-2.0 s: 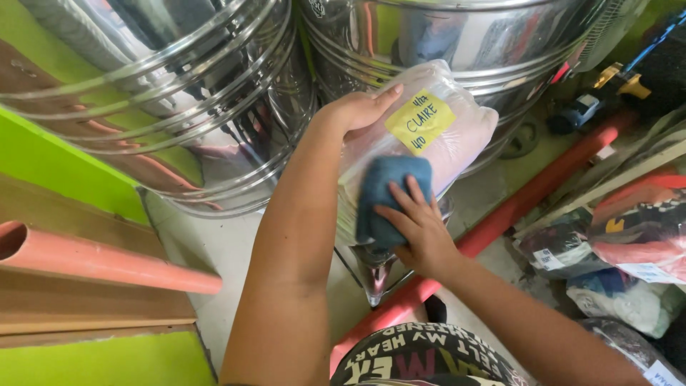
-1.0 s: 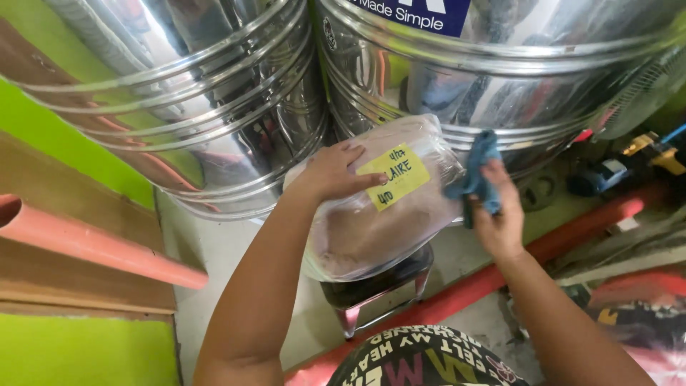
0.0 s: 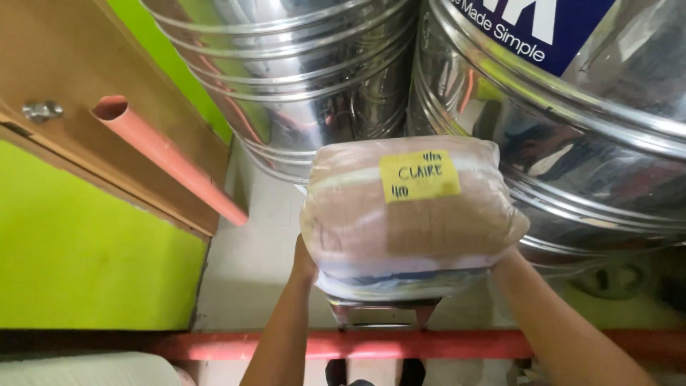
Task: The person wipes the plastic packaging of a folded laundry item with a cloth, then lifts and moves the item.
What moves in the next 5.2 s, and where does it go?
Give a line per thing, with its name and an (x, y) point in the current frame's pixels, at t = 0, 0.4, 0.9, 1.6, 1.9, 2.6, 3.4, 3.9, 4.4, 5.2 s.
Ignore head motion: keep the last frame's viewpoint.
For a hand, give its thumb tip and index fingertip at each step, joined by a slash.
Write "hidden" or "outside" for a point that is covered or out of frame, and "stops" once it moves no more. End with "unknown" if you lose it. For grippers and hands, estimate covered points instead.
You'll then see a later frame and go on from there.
plastic-wrapped pack of folded laundry: (409, 218) (385, 243) (387, 255) (401, 241) (399, 246) (397, 240) (401, 241) (394, 238) (380, 243) (370, 243)
dark teal wiping cloth: (486, 195) (468, 189) (415, 201) (323, 289) (357, 326) (474, 269) (362, 337) (414, 243) (439, 169) (463, 212)
left hand: (305, 222)/(307, 217) (295, 212)/(302, 230) (330, 291)/(317, 269) (316, 239)/(323, 217) (357, 216)/(368, 202) (400, 218)/(396, 197) (399, 219)/(395, 196) (350, 222)/(364, 207) (396, 300)/(369, 247) (363, 261)/(344, 229)
right hand: (480, 184)/(478, 183) (457, 189)/(456, 184) (396, 212)/(410, 178) (318, 338)/(321, 314) (362, 363)/(349, 326) (456, 267)/(482, 255) (393, 317)/(379, 315) (390, 293)/(416, 245) (417, 193)/(424, 172) (466, 224)/(474, 209)

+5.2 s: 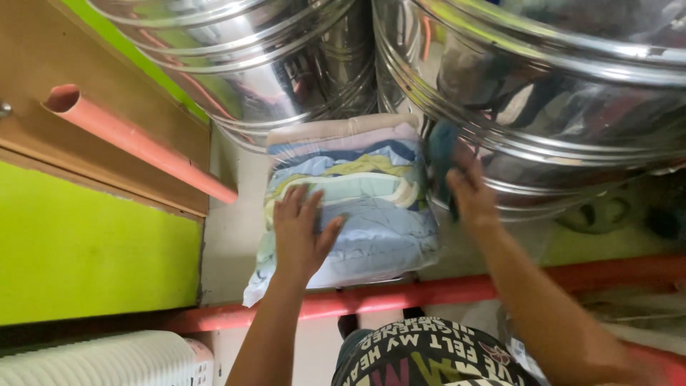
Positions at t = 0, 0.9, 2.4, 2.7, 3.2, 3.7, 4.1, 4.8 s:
plastic-wrapped pack of folded laundry: (348, 204) (347, 195) (338, 204) (333, 205) (343, 207) (368, 192) (368, 200) (380, 195)
dark teal wiping cloth: (442, 161) (414, 268) (397, 156) (428, 245) (429, 273) (372, 294) (344, 207) (321, 223)
left hand: (343, 222)/(321, 192) (385, 191)/(363, 164) (386, 200)/(365, 172) (386, 196)/(364, 170) (372, 196)/(368, 169) (368, 212)/(373, 192) (307, 223)/(305, 188) (311, 202)/(313, 195)
right hand: (445, 172)/(453, 157) (425, 242)/(410, 251) (404, 183)/(404, 164) (422, 190)/(425, 181) (419, 213)/(423, 204) (395, 277)/(376, 283) (353, 238)/(360, 202) (399, 202)/(407, 173)

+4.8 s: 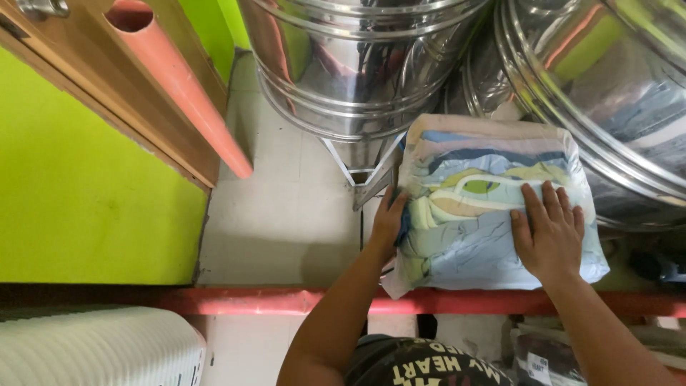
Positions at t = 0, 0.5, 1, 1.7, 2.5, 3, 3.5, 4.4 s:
dark teal wiping cloth: (402, 218) (406, 158) (402, 313) (521, 252) (514, 262) (527, 232) (447, 199) (435, 348)
left hand: (404, 193)/(392, 185) (411, 151)/(403, 144) (398, 293)/(402, 278) (386, 280)/(358, 259) (369, 273)/(366, 270) (429, 284)/(428, 270) (364, 261)/(392, 271) (434, 308)/(420, 319)
right hand: (518, 215)/(526, 187) (520, 218)/(528, 191) (512, 213)/(520, 187) (514, 271)/(550, 219) (522, 268)/(513, 262) (550, 245)/(551, 223) (463, 195)/(459, 182) (449, 353)/(468, 339)

